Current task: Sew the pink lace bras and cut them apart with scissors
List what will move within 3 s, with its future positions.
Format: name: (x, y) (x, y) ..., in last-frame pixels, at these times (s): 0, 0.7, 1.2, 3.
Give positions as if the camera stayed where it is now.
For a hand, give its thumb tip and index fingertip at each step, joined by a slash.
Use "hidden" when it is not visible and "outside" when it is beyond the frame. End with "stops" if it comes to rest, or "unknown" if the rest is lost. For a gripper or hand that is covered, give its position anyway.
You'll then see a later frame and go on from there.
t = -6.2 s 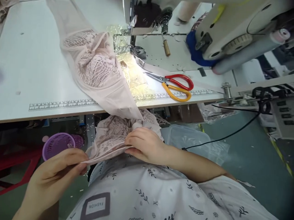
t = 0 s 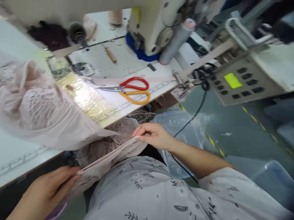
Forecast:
pink lace bra: (103, 164) (97, 177) (98, 182) (109, 165)
left hand: (78, 178)/(83, 173) (47, 199)/(50, 200) (36, 218)/(47, 211) (70, 192)/(75, 182)
right hand: (137, 139)/(139, 140) (140, 142)/(144, 140) (140, 146)/(141, 138) (142, 133)/(140, 128)

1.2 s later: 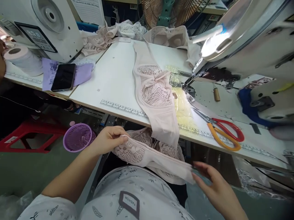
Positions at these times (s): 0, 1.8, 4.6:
pink lace bra: (149, 158) (165, 156) (162, 148)
left hand: (128, 138)/(130, 140) (126, 144)/(125, 141) unknown
right hand: (194, 172)/(194, 166) (229, 165)/(220, 159) (170, 149)/(169, 150)

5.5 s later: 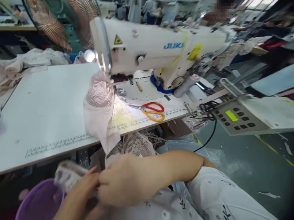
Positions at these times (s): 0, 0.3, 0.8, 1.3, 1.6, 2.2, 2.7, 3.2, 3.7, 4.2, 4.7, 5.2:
red and yellow scissors: (148, 110) (148, 110) (148, 110) (148, 110) (148, 110) (148, 110) (150, 110) (161, 122) (131, 179) (130, 178) (128, 179) (126, 164)
pink lace bra: (80, 177) (112, 177) (108, 177) (120, 168) (121, 168) (121, 168) (123, 160) (124, 161) (117, 168) (114, 172) (114, 175) (115, 181)
right hand: (108, 195)/(115, 193) (118, 163)/(122, 164) (117, 163)/(112, 166) (112, 156)/(110, 161) (104, 158)/(110, 159) (106, 160)/(110, 162) (158, 113)/(155, 111) (161, 133)/(159, 128) (135, 213)/(140, 179) (129, 209)/(136, 179) (123, 194)/(135, 179) (114, 185)/(122, 169)

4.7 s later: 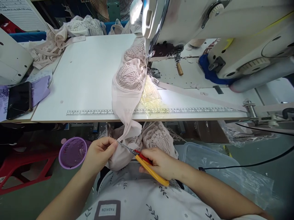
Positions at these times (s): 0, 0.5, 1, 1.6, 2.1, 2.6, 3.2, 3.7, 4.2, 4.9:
red and yellow scissors: (143, 160) (147, 147) (202, 147) (139, 150) (148, 152) (169, 153) (163, 128) (166, 128) (162, 156) (160, 151)
pink lace bra: (131, 152) (133, 158) (143, 151) (131, 154) (124, 154) (140, 159) (151, 163) (146, 154) (140, 148) (139, 150)
left hand: (117, 143)/(116, 150) (127, 153)/(127, 143) (116, 149)/(117, 151) (131, 152)/(132, 154) (97, 151)/(105, 144) (130, 145)/(130, 124) (145, 144)/(148, 121) (142, 139)/(139, 140) (133, 132)/(128, 131) unknown
right hand: (136, 170)/(151, 163) (133, 162)/(142, 150) (177, 147)/(182, 148) (139, 157)/(147, 151) (143, 158)/(154, 152) (158, 160)/(166, 156) (147, 145)/(155, 134) (149, 143)/(158, 135) (151, 162)/(159, 154) (151, 163)/(158, 156)

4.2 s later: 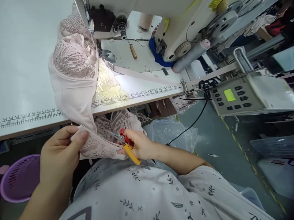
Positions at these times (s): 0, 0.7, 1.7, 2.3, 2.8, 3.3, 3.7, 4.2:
red and yellow scissors: (127, 145) (125, 141) (136, 143) (137, 142) (137, 139) (137, 139) (135, 135) (144, 145)
pink lace bra: (102, 147) (103, 148) (117, 152) (117, 151) (117, 151) (115, 152) (115, 151) (113, 158)
right hand: (117, 156)/(125, 144) (116, 158)/(124, 147) (134, 165)/(142, 141) (130, 157)/(142, 141) (131, 155)/(142, 138) (129, 151)/(141, 139) (124, 142)/(140, 135) (135, 163)/(151, 141)

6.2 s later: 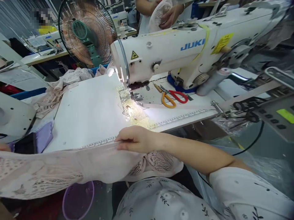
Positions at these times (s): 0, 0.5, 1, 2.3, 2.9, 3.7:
red and yellow scissors: (171, 96) (171, 96) (171, 96) (154, 127) (152, 129) (165, 116)
pink lace bra: (64, 170) (93, 155) (102, 142) (94, 133) stops
right hand: (116, 149)/(116, 148) (140, 134)/(139, 131) (134, 120)/(134, 120) (149, 145)/(159, 132) (148, 147)/(160, 132) (160, 125)/(170, 119)

